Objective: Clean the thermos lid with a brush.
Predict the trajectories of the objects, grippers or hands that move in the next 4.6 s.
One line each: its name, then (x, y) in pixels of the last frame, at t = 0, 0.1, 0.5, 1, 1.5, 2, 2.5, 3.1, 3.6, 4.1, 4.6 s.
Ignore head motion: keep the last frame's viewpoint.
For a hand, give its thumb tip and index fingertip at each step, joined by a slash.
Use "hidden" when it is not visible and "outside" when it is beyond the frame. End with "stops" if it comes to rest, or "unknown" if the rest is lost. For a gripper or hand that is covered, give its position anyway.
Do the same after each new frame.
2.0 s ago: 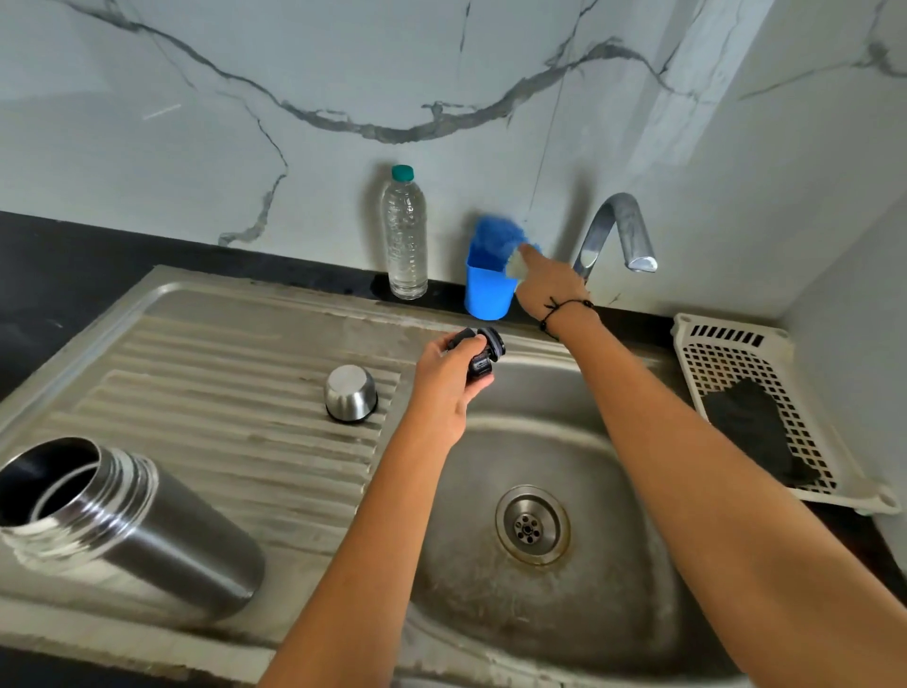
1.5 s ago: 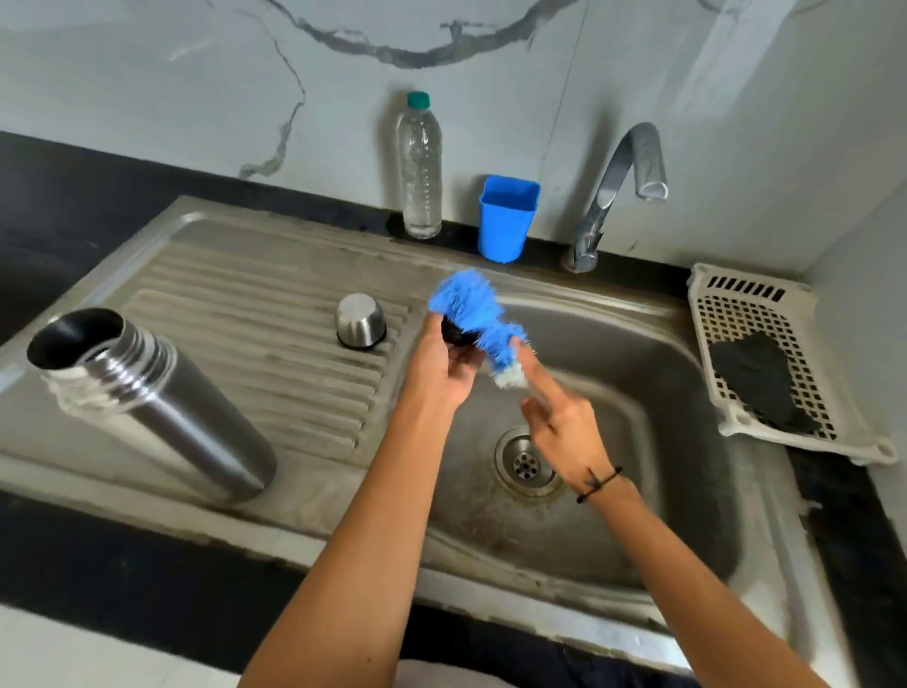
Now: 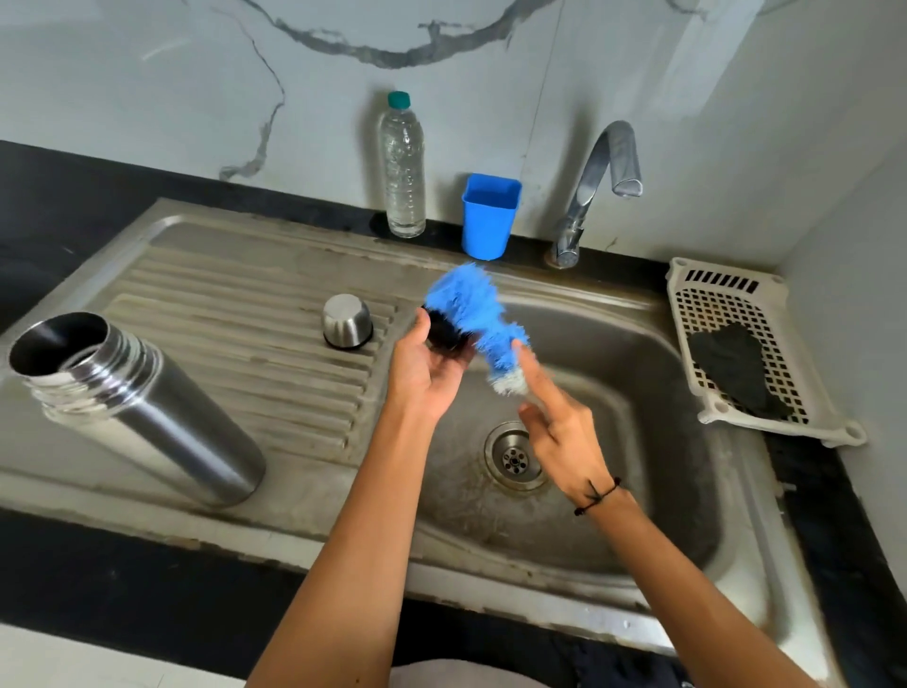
black thermos lid: (445, 332) (440, 336) (444, 334) (428, 362) (444, 339) (448, 336) (440, 348) (441, 348) (426, 346) (442, 340) (432, 339)
blue bottle brush: (499, 345) (494, 353) (490, 346) (469, 375) (525, 357) (524, 360) (513, 363) (504, 360) (494, 371) (511, 352) (514, 367)
left hand: (434, 311)/(453, 303) (431, 316)/(450, 306) (424, 322)/(445, 314) (423, 325)/(444, 321) (440, 312)/(449, 315) (433, 334)/(451, 323) (430, 313)/(449, 322) (420, 329)/(441, 318) (412, 313)/(437, 310) (434, 332)/(462, 327) (439, 327)/(461, 322)
right hand: (524, 406)/(523, 341) (519, 408)/(514, 345) (515, 406)/(515, 338) (504, 431)/(485, 364) (556, 418)/(556, 349) (550, 417)/(546, 351) (545, 416)/(542, 350) (538, 413)/(536, 345) (529, 427)/(515, 364) (542, 410)/(524, 348) (548, 418)/(526, 362)

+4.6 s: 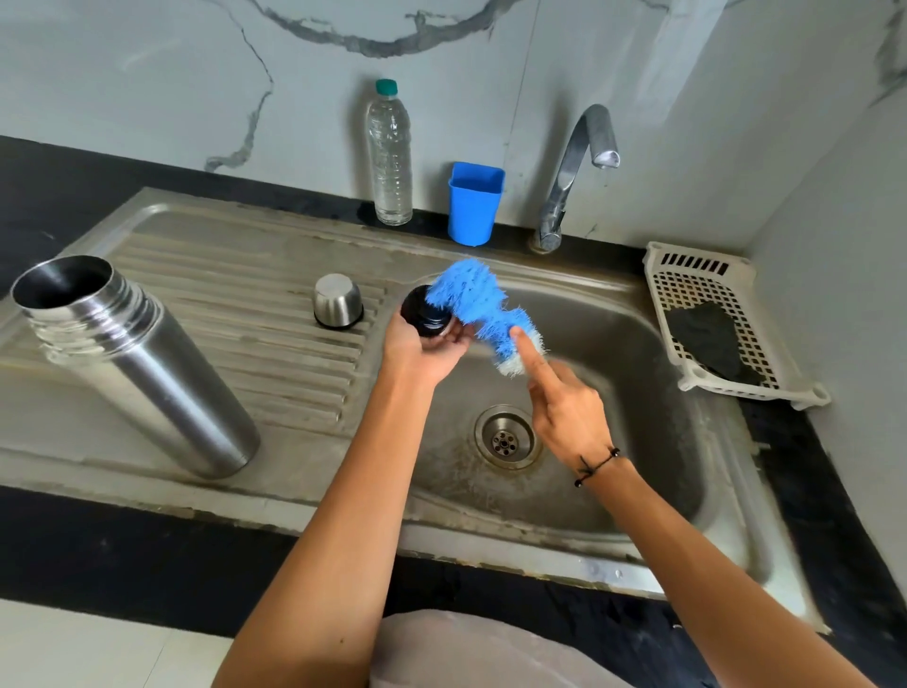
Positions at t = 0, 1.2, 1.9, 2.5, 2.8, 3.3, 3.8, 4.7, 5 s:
black thermos lid: (424, 311) (436, 311) (429, 333) (420, 312) (425, 325) (435, 326) (428, 318) stops
blue bottle brush: (505, 332) (516, 315) (495, 336) (509, 339) (488, 336) (487, 333) (509, 325) (492, 321) (489, 323)
left hand: (430, 299)/(452, 294) (414, 279)/(436, 284) (400, 287)/(426, 294) (401, 291)/(418, 290) (402, 292)/(423, 289) (424, 299)/(435, 294) (419, 299)/(427, 299) (409, 294)/(416, 294) (407, 293)/(419, 287)
right hand: (537, 381)/(516, 324) (542, 375)/(536, 306) (534, 380)/(507, 326) (543, 392)/(528, 329) (530, 383)/(507, 323) (524, 385)/(505, 317) (540, 379)/(541, 312) (532, 371)/(514, 307) (528, 369)/(516, 307)

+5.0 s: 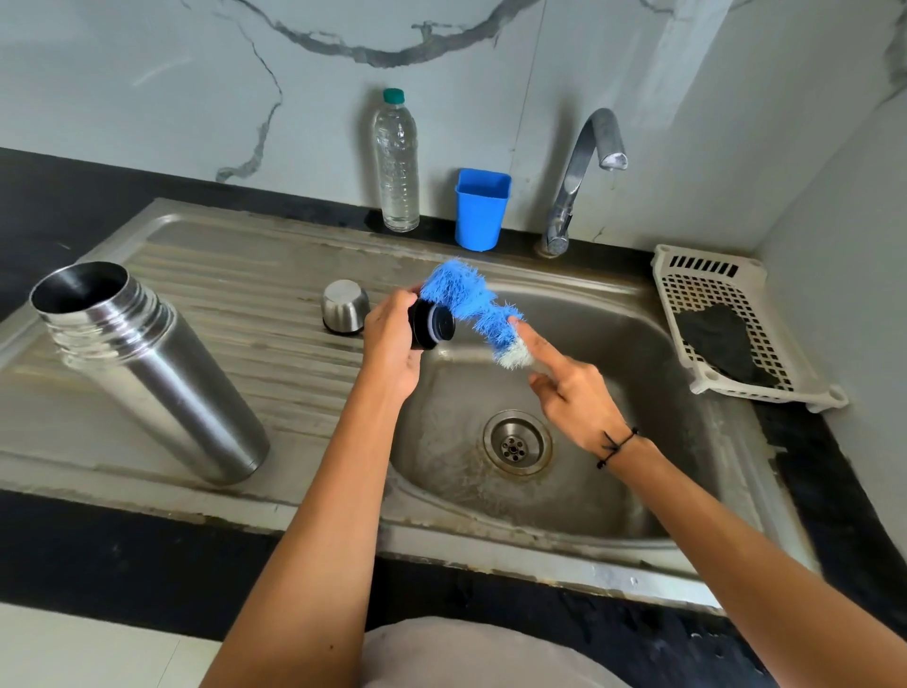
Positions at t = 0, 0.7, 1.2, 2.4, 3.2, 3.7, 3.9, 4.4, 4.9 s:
black thermos lid: (431, 323) (415, 317) (425, 317) (446, 331) (421, 325) (454, 328) (448, 334) (404, 337) (336, 350)
blue bottle brush: (497, 326) (515, 335) (504, 329) (514, 333) (509, 345) (513, 318) (503, 339) (476, 334) (448, 354)
left hand: (416, 298)/(427, 291) (398, 291)/(411, 299) (404, 283)/(442, 303) (441, 305)/(457, 320) (413, 306)/(432, 311) (443, 308)/(449, 315) (438, 314)/(446, 321) (390, 301)/(392, 327) (349, 359)/(318, 333)
right hand: (538, 373)/(525, 310) (547, 389)/(529, 326) (539, 381)/(521, 319) (545, 388)/(536, 322) (541, 397)/(529, 334) (542, 375)/(537, 305) (536, 390)/(532, 323) (507, 381)/(499, 322) (480, 394)/(469, 338)

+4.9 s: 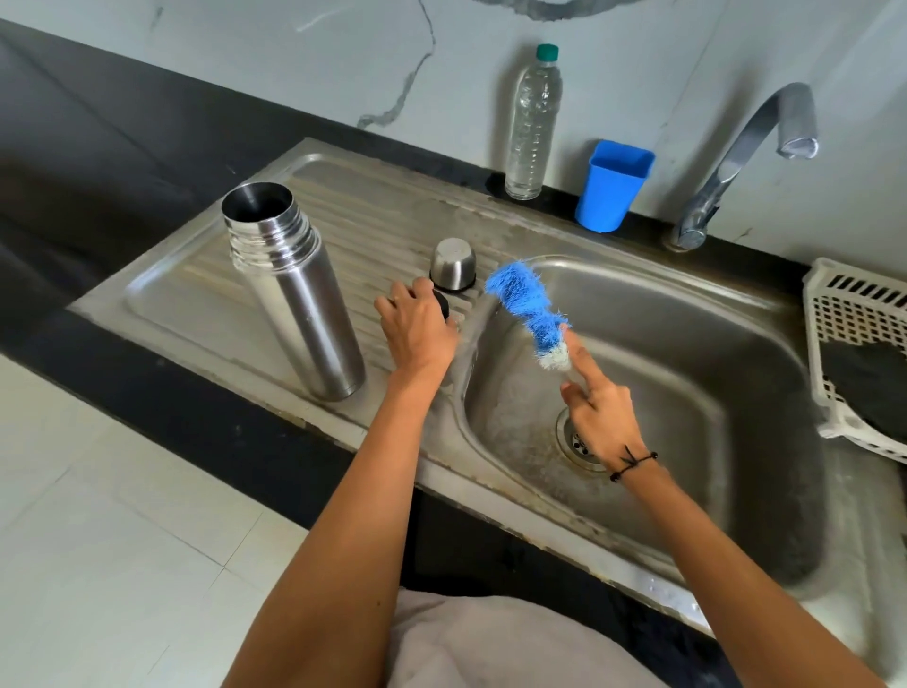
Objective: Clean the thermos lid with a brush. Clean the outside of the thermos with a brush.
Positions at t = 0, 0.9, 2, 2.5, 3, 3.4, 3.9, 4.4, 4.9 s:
black thermos lid: (438, 304) hidden (416, 316) stops
blue bottle brush: (546, 331) (513, 334) (526, 322) (660, 158) (632, 162) (637, 155) (635, 164) (654, 153) (633, 287)
stainless steel thermos: (299, 298) (299, 298) (297, 258) (533, 261) (545, 265) (558, 273) (556, 278) (557, 287) (563, 309)
left hand: (448, 315)/(424, 284) (441, 293)/(439, 266) (352, 271)/(245, 234) (566, 240)/(528, 225) (543, 226)/(538, 234) (554, 232)/(549, 239) (552, 235)/(544, 245) (547, 243)/(541, 258) (546, 256)/(573, 279)
right hand: (569, 378)/(572, 318) (540, 387)/(531, 325) (555, 380)/(553, 315) (677, 215)/(687, 148) (651, 180)/(648, 175) (659, 171)/(653, 156) (663, 179)/(654, 168) (673, 190)/(673, 152) (650, 339)/(660, 278)

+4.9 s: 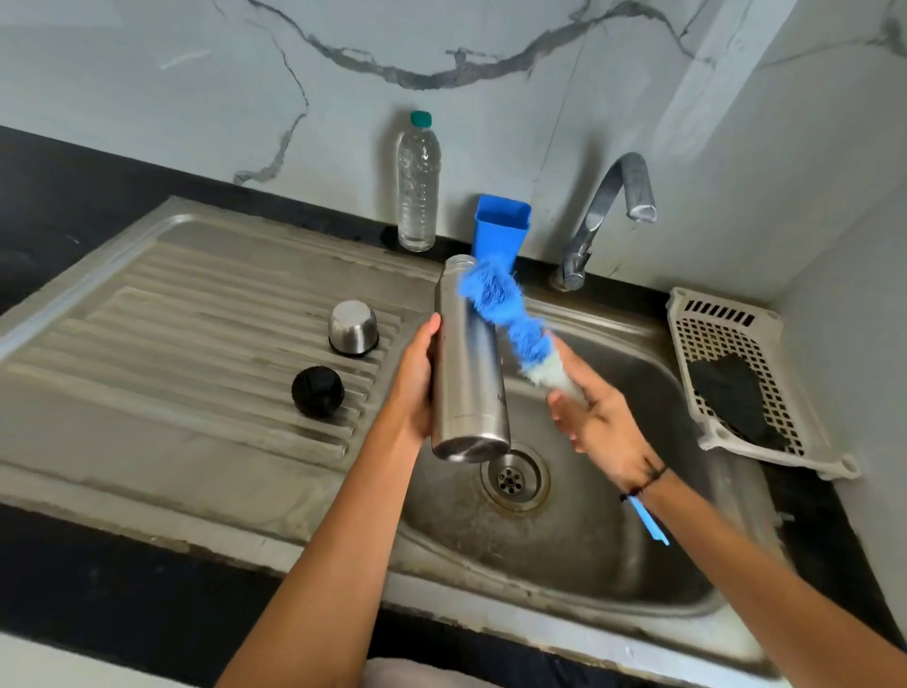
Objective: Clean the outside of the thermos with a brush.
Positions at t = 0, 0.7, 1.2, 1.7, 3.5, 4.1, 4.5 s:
blue bottle brush: (529, 342) (520, 387) (546, 369) (539, 344) (527, 371) (534, 355) (524, 396)
stainless steel thermos: (468, 366) (452, 392) (460, 393) (458, 384) (447, 385) (453, 391) (456, 395)
left hand: (444, 317)/(474, 334) (437, 337)/(470, 357) (456, 351)/(493, 368) (446, 337)/(482, 354) (446, 322)/(486, 349) unknown
right hand: (551, 390)/(551, 333) (551, 430)/(539, 377) (567, 415)/(567, 360) (564, 393)/(561, 334) (551, 422)/(544, 361) (557, 406)/(552, 347) (540, 444)/(541, 388)

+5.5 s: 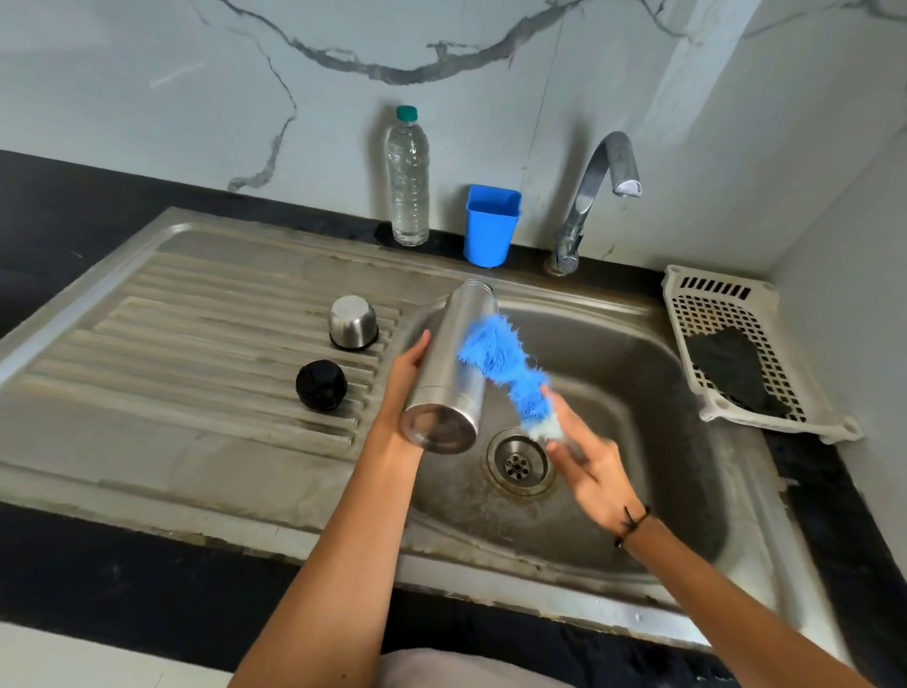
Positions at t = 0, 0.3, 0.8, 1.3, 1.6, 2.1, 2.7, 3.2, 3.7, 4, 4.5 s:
blue bottle brush: (529, 394) (542, 340) (532, 353) (530, 348) (528, 402) (545, 389) (541, 390) (522, 384) (542, 354) (535, 366) (518, 407)
left hand: (438, 331)/(479, 342) (451, 326)/(499, 352) (449, 322)/(484, 340) (459, 321)/(486, 331) (437, 322)/(473, 336) (440, 335)/(467, 343) (435, 330)/(466, 344) (431, 332)/(472, 350) (446, 333)/(474, 345) (442, 335)/(485, 348) (456, 334)/(488, 348)
right hand: (541, 436)/(542, 386) (552, 385)/(559, 330) (549, 397)/(547, 347) (555, 395)/(544, 344) (555, 438)/(540, 386) (566, 426)/(556, 375) (569, 424)/(556, 375) (555, 420)/(535, 373) (567, 397)/(560, 339) (559, 408)/(549, 352) (539, 439)/(524, 389)

